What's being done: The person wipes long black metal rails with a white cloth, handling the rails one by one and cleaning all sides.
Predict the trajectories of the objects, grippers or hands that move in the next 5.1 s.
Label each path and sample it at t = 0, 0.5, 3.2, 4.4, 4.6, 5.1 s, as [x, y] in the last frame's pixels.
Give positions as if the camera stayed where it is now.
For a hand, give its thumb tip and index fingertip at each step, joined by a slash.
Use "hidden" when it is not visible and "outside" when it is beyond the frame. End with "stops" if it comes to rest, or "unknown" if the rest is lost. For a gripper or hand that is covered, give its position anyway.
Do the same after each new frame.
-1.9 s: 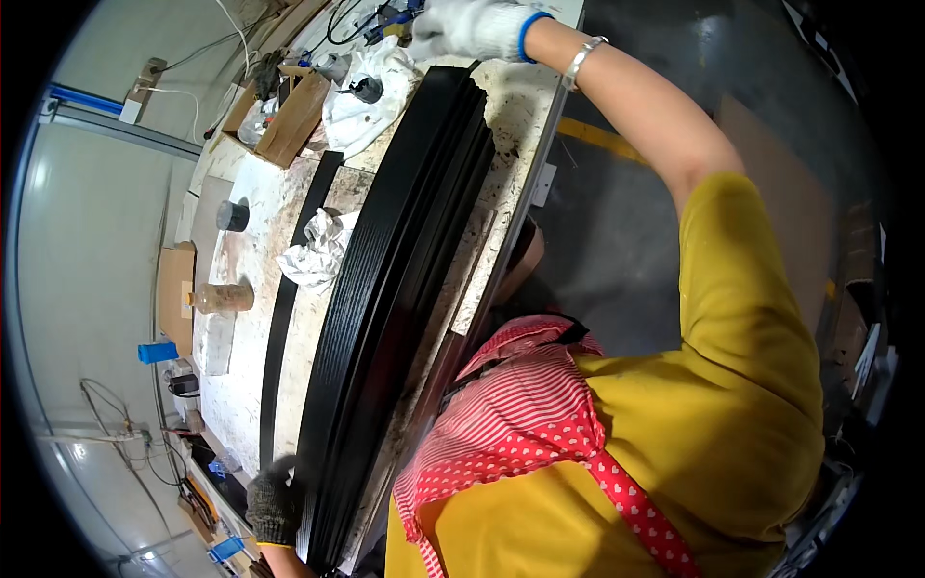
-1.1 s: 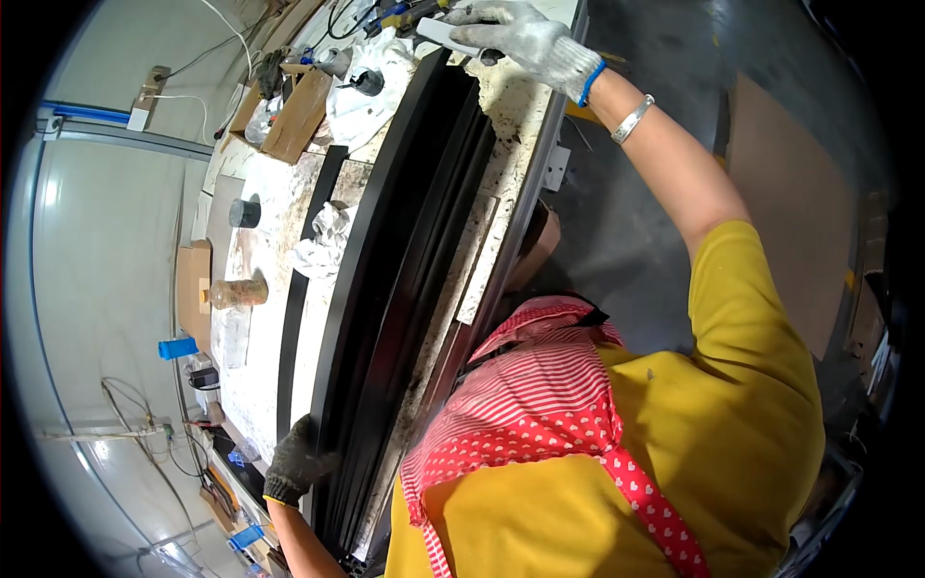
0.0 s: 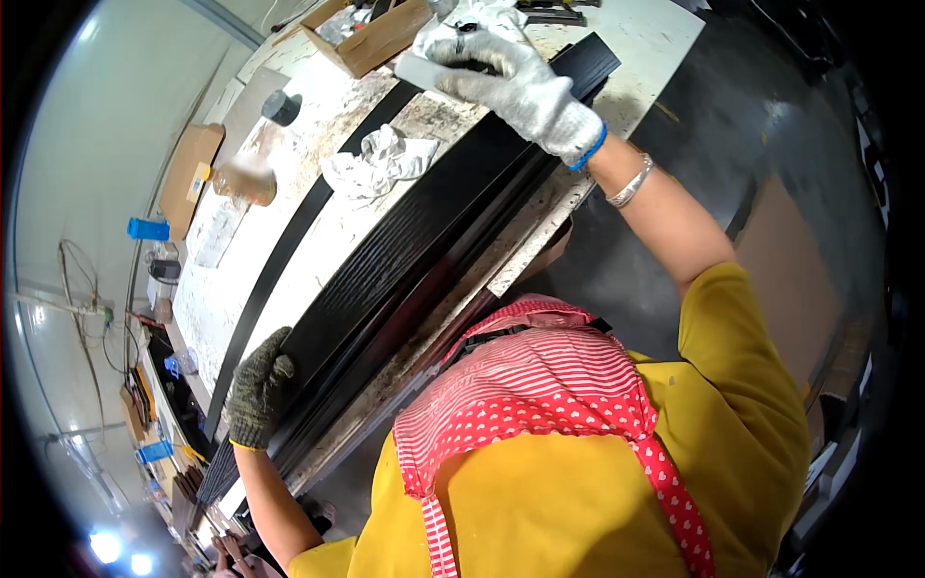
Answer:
long black rail: [373, 272] [356, 319] [470, 194] stops
white sponge block: [423, 74] hidden [463, 26] [480, 37] [482, 39] [475, 34]
left hand: [290, 359]/[283, 333] [359, 378]/[310, 321] [429, 32]/[436, 39] [450, 44]/[457, 53] [442, 45]/[444, 56] [449, 34]/[445, 36]
right hand: [439, 80]/[431, 59] [496, 78]/[462, 68] [474, 29]/[476, 20] [501, 45]/[488, 33] [505, 50]/[488, 32] [498, 44]/[485, 38]

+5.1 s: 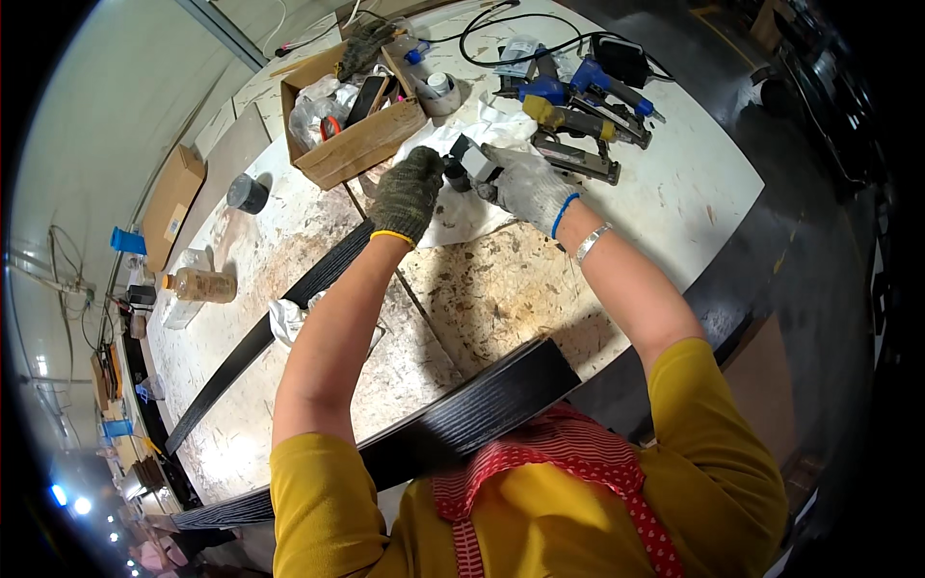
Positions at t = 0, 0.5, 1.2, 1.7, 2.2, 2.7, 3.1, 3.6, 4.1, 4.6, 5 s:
long black rail: [383, 458] [383, 458] [383, 458] [383, 458] [367, 455] [368, 440] [364, 438] [354, 410] [333, 413] [323, 401] [313, 403]
white sponge block: [474, 160] [487, 174] [470, 166] [571, 224] [569, 318] [618, 328] [588, 381] [523, 424] [478, 439] [445, 470] [332, 518]
left hand: [435, 166]/[432, 163] [437, 166]/[434, 164] [446, 164]/[438, 164] [350, 196]/[340, 163] [355, 459]/[334, 435] [350, 454]/[332, 430] [319, 467]/[301, 440] [247, 463]/[243, 444] [249, 459]/[244, 441] [191, 477]/[183, 462] [203, 477]/[203, 461]
right hand: [498, 183]/[486, 167] [513, 190]/[502, 178] [469, 171]/[488, 168] [594, 233]/[567, 199] [596, 328]/[571, 298] [632, 354]/[628, 318] [580, 404]/[602, 374] [522, 432]/[547, 431] [484, 449]/[495, 438] [442, 481]/[462, 465] [337, 523]/[331, 519]

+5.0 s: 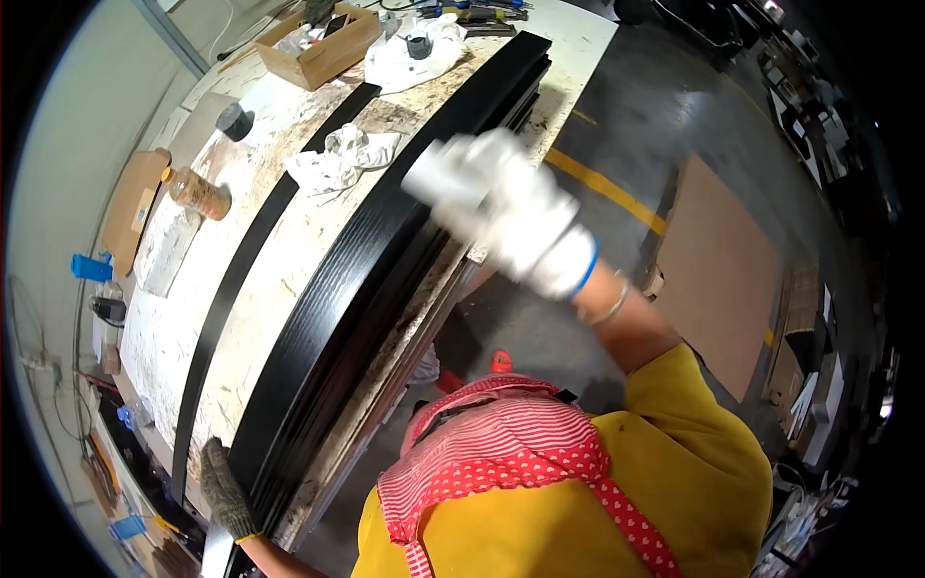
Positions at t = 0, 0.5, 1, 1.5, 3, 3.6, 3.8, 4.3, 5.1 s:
long black rail: [335, 282] [334, 267] [317, 304] [281, 377] [253, 445] [251, 432] [253, 421] [238, 476] [230, 489]
white sponge block: [439, 179] [493, 127] [479, 147] [376, 278] [285, 431] [276, 475] [282, 440] [251, 493] [232, 539]
left hand: [216, 460]/[211, 441] [212, 456]/[207, 436] [217, 444]/[202, 429] [199, 492]/[175, 475] [190, 536]/[177, 520] [202, 538]/[197, 525] [199, 537]/[195, 521] [203, 532]/[197, 517] [211, 550]/[205, 535]
right hand: [442, 220]/[441, 166] [494, 140]/[499, 108] [481, 159]/[493, 131] [382, 297]/[387, 259] [295, 442]/[284, 420] [287, 487]/[277, 464] [287, 451]/[289, 430] [262, 502]/[256, 494] [236, 543]/[223, 533]

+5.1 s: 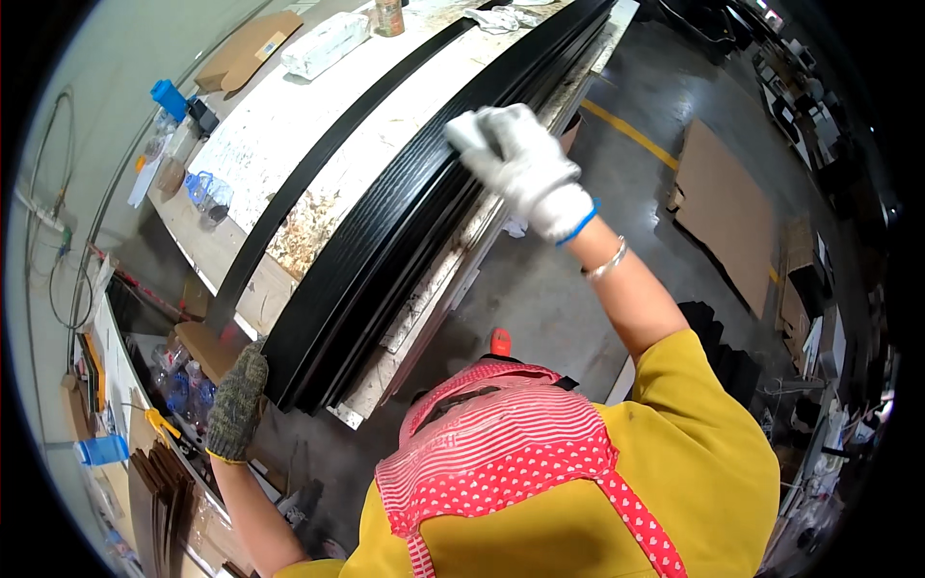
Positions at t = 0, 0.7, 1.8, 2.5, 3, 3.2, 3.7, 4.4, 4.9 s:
long black rail: [405, 173] [415, 166] [374, 230] [397, 204] [438, 152] [438, 149] [402, 186] [374, 233] [381, 230]
white sponge block: [467, 136] [391, 254] [287, 392] [321, 323] [523, 94] [477, 134] [373, 86] [232, 352] [230, 353]
left hand: [255, 392]/[260, 353] [253, 387]/[259, 351] [269, 355]/[289, 330] [260, 361]/[276, 336] [270, 370]/[262, 338] [267, 376]/[259, 340] [350, 332]/[321, 309] [365, 338]/[319, 333] [368, 352]/[315, 334]
right hand: [467, 148]/[469, 113] [413, 268]/[407, 245] [319, 406]/[288, 382] [351, 333]/[333, 316] [524, 108]/[523, 94] [499, 152]/[492, 128] [412, 81]/[371, 65] [241, 350]/[232, 353] [223, 360]/[225, 338]

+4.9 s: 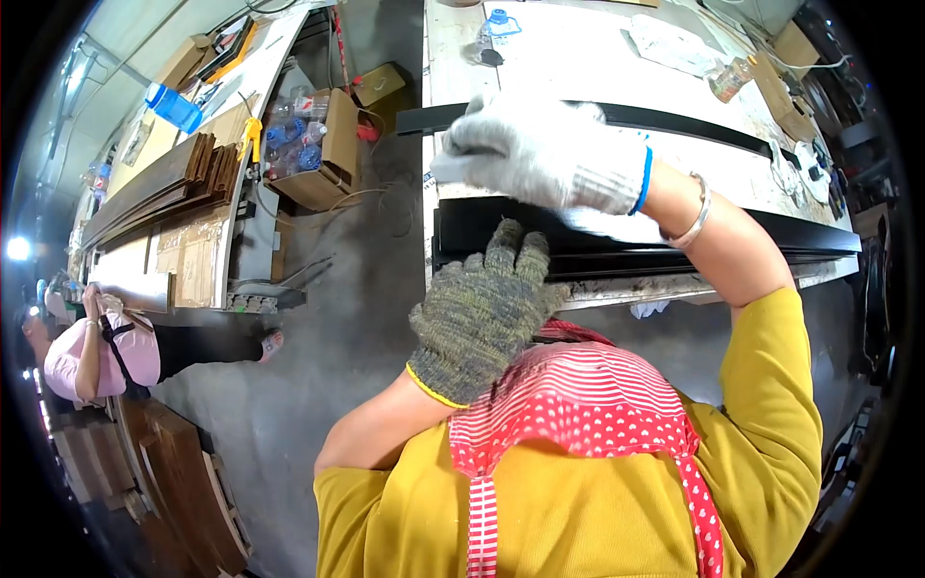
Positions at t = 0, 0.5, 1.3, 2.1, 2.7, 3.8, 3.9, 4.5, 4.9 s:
long black rail: [643, 231] [675, 221] [654, 223] [691, 226] [734, 225] [766, 231] [771, 232] [750, 230] [748, 230]
white sponge block: [455, 169] [476, 191] [459, 162] [702, 204] [610, 183] [798, 219] [797, 218] [741, 198] [739, 199]
left hand: [559, 297]/[536, 239] [554, 300]/[535, 245] [549, 303]/[532, 254] [547, 279]/[528, 235] [549, 248]/[547, 222] [688, 229]/[665, 207] [708, 238]/[688, 216] [709, 249]/[693, 231] [706, 245]/[692, 229]
right hand: [450, 167]/[460, 152] [476, 189]/[495, 182] [473, 169]/[472, 160] [705, 202]/[706, 195] [637, 194]/[621, 183] [796, 220]/[790, 208] [797, 220]/[790, 206] [752, 204]/[729, 186] [753, 202]/[737, 193]

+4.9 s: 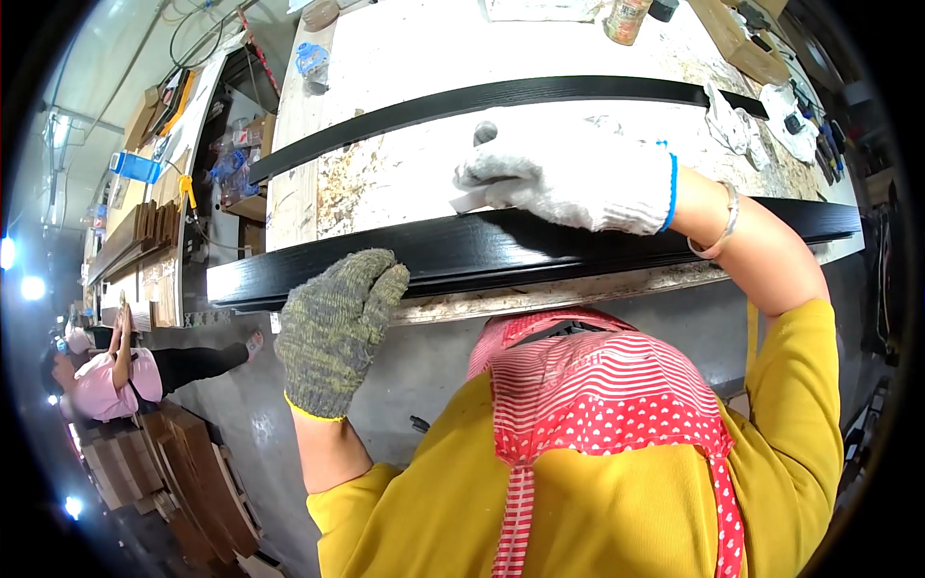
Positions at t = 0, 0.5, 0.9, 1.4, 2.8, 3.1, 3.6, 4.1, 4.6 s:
long black rail: [506, 238] [517, 236] [526, 235] [536, 233] [554, 234] [554, 233] [557, 239] [579, 226] [696, 221]
white sponge block: [473, 198] [468, 205] [479, 187] [622, 196] [480, 200] [482, 198] [477, 201] [626, 200] [761, 199]
right hand: [514, 193]/[472, 188] [487, 209]/[471, 193] [478, 192]/[483, 176] [624, 203]/[621, 178] [493, 194]/[484, 169] [491, 196]/[480, 175] [492, 189]/[483, 179] [633, 202]/[633, 189] [763, 201]/[760, 188]

